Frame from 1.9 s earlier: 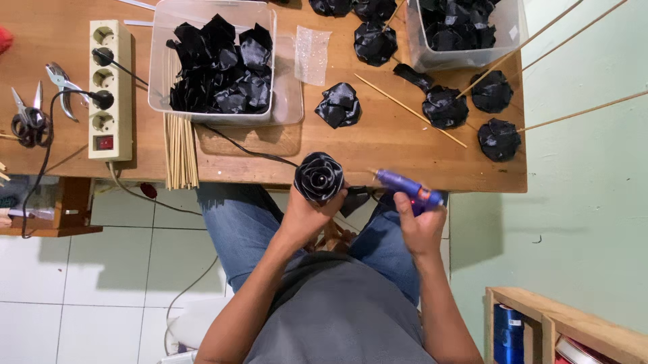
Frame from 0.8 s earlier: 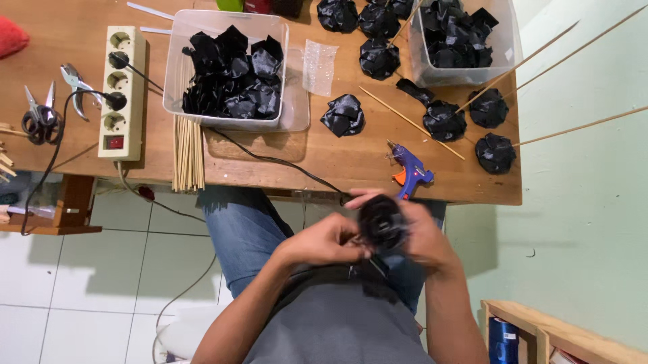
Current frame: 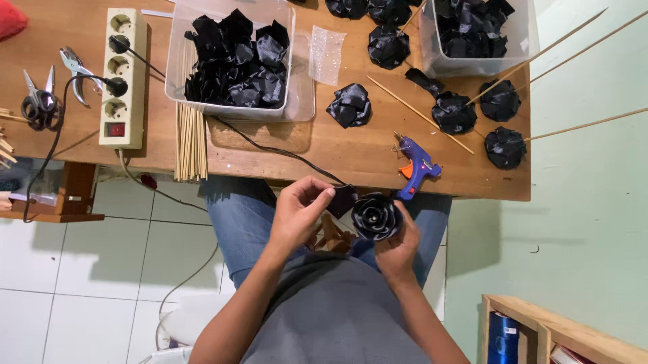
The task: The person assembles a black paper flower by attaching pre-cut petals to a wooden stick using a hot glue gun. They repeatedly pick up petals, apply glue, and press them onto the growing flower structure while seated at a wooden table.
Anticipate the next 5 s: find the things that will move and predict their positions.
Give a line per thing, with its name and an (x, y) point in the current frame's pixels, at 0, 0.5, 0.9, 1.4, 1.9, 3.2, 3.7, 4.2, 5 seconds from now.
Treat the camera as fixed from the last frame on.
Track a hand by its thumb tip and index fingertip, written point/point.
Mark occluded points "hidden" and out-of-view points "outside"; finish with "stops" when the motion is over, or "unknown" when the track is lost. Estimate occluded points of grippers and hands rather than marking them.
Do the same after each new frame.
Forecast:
black rose on a wooden stick: (376, 216) (371, 222) (375, 223) (363, 220) (356, 227) (355, 222) (366, 225) (363, 232) (364, 238)
left hand: (332, 193)/(333, 189) (334, 194)/(335, 192) (335, 198)/(336, 195) (344, 206)/(348, 205) (351, 216)/(355, 194) (343, 221)/(347, 203) (365, 229)/(366, 218) (372, 236)/(366, 222) (374, 242)/(374, 227)
right hand: (373, 215)/(373, 215) (369, 218)/(369, 218) (373, 219)/(370, 219) (363, 215)/(363, 223) (352, 218)/(354, 216) (355, 219)/(357, 214) (363, 221)/(361, 226) (362, 231)/(359, 231) (350, 225)/(351, 220)

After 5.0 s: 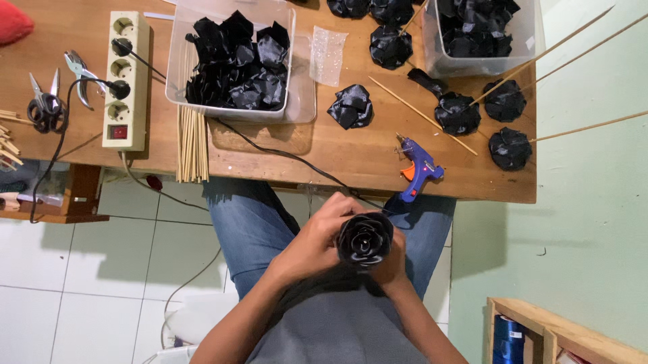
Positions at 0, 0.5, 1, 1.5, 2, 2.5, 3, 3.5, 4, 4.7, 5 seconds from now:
black rose on a wooden stick: (364, 240) (361, 223) (307, 179) (292, 160) (304, 157) (297, 163) (307, 165) (314, 168) (309, 169) (309, 172) (314, 175)
blue hot glue gun: (420, 165) (420, 165) (420, 165) (420, 165) (420, 165) (418, 168) (407, 203) (385, 223) (386, 224) (398, 219) (405, 214)
black petal: hidden hidden (345, 98) (345, 142) (344, 182) (339, 186) (346, 190) (348, 190) (343, 190) (344, 194) (346, 197)
left hand: (374, 245)/(374, 230) (355, 224)/(353, 233) (304, 194)/(314, 197) (313, 183)/(320, 172) (330, 179)/(333, 173) (325, 180)/(331, 177) (333, 184)/(335, 180) (333, 190)/(333, 189) (331, 186)/(329, 190) (329, 191)/(329, 192) (334, 195)/(332, 193)
right hand: (351, 227)/(351, 221) (346, 215)/(343, 206) (351, 108)/(354, 89) (364, 148)/(351, 135) (389, 185)/(387, 182) (415, 189)/(417, 185) (396, 211)/(391, 205) (375, 226)/(378, 233) (376, 225)/(382, 234) (391, 220)/(394, 234) (398, 215)/(406, 232)

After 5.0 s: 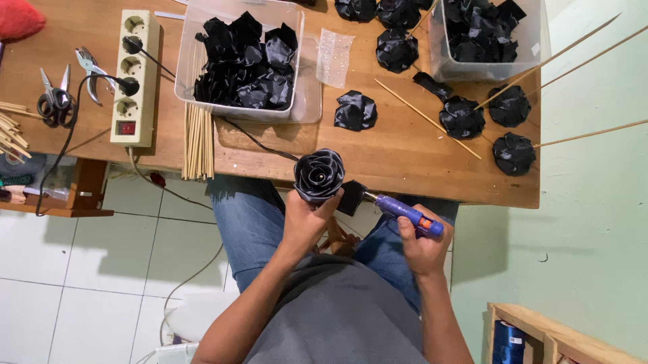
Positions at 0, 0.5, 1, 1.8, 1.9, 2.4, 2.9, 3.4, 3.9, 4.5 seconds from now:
black rose on a wooden stick: (319, 175) (340, 190) (353, 208) (465, 219) (541, 223) (399, 231) (375, 229) (368, 228) (368, 228) (372, 221)
blue hot glue gun: (408, 215) (407, 216) (428, 165) stops
black petal: (350, 197) (356, 210) (364, 227) (376, 255) (360, 244) (340, 207) (354, 209) hidden hidden hidden
left hand: (338, 195)/(337, 193) (350, 206)/(346, 205) (359, 224)/(344, 223) (376, 243)/(376, 244) (363, 229)/(366, 231) (326, 200)/(329, 196) (349, 205)/(351, 203) (349, 210)/(353, 208) (342, 220)/(367, 197) (348, 211)/(362, 204)
right hand: (401, 216)/(408, 233) (400, 217)/(406, 233) (425, 191)/(427, 190) (409, 237)/(409, 210) (487, 225)/(485, 217) (386, 228)/(386, 233) (369, 229)/(372, 233) (360, 230)/(370, 232) (360, 225)/(368, 233) (369, 224)/(373, 228)

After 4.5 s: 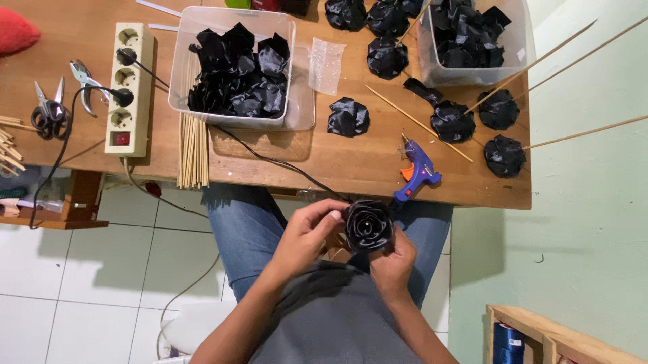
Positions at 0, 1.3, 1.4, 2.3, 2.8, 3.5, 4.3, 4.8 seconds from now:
black rose on a wooden stick: (368, 225) (347, 237) (348, 237) (360, 231) (364, 226) (361, 232) stops
left hand: (344, 216)/(357, 209) (357, 223)/(362, 218) (357, 219)/(358, 221) (332, 205)/(376, 210) (332, 217)/(359, 240) (335, 215)/(371, 218) (327, 215)/(376, 219) (357, 218)/(367, 224)
right hand: (365, 229)/(369, 233) (352, 241)/(354, 239) (351, 239)/(351, 229) (360, 236)/(360, 226) (362, 236)/(366, 227) (361, 239)/(362, 231) (357, 241)/(364, 213) (362, 238)/(360, 229)

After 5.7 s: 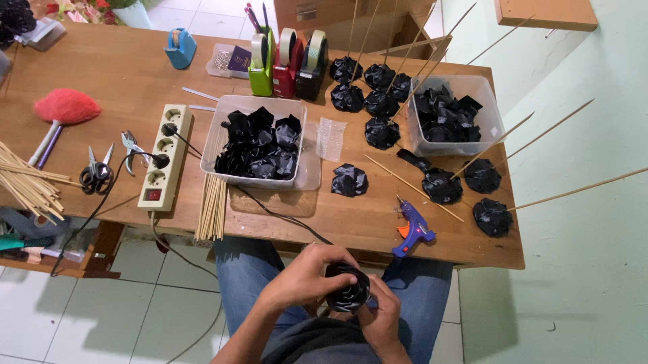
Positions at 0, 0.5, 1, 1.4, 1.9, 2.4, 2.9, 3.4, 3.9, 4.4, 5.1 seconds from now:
black rose on a wooden stick: (347, 288) (347, 287) (347, 284) (355, 272) (349, 274) (358, 271) (369, 263) (367, 251) (368, 252) (355, 246) (310, 236)
left hand: (355, 279)/(358, 274) (354, 276)/(358, 274) (352, 266)/(357, 271) (344, 270)/(350, 261) (337, 259)/(343, 257) (322, 244)/(326, 266) (339, 256)/(337, 275) (332, 249)/(322, 275) (343, 256)/(322, 275) (349, 265)/(338, 268) (309, 249)/(315, 246)
right hand: (352, 294)/(351, 288) (354, 287)/(351, 289) (350, 289)/(352, 286) (363, 280)/(361, 283) (357, 284)/(357, 284) (360, 286)/(360, 278) (363, 282)/(360, 285) (359, 269)/(355, 268) (361, 272)/(357, 274) (349, 269)/(352, 269) (340, 198)/(335, 183)

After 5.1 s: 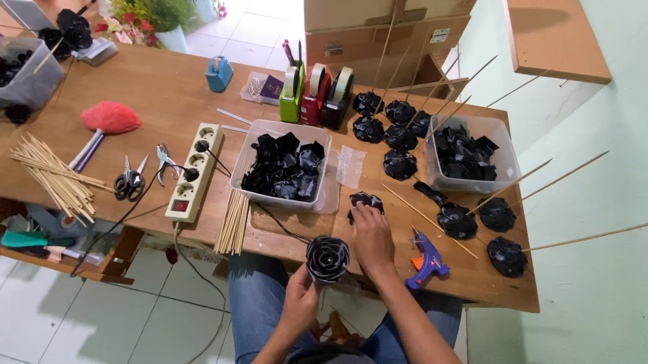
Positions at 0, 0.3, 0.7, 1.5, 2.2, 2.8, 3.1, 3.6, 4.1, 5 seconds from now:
black rose on a wooden stick: (327, 259) (322, 247) (341, 248) (324, 238) (316, 243) (312, 242) (314, 244) (323, 247) (330, 250) (328, 250)
blue hot glue gun: (428, 259) (428, 259) (428, 259) (425, 254) (418, 255) (402, 263) (399, 268) (391, 297) (384, 298) (403, 294)
black petal: (364, 205) (362, 222) (363, 273) (357, 260) (352, 264) (345, 264) (348, 266) (354, 271) stops
left hand: (325, 272)/(331, 268) (325, 264)/(325, 273) (352, 261)/(346, 280) (347, 256)/(347, 254) (341, 260)/(342, 251) (335, 257)/(334, 250) (337, 258)/(338, 252) (344, 262)/(338, 252) (348, 260)/(341, 261) (350, 259)/(336, 271)
right hand: (356, 224)/(353, 208) (366, 228)/(358, 215) (373, 269)/(370, 265) (417, 266)/(432, 275) (410, 278)/(414, 270) (391, 292)/(395, 279) (392, 303)/(391, 287) (382, 300)/(382, 302) (374, 300)/(382, 309) (395, 293)/(401, 312)

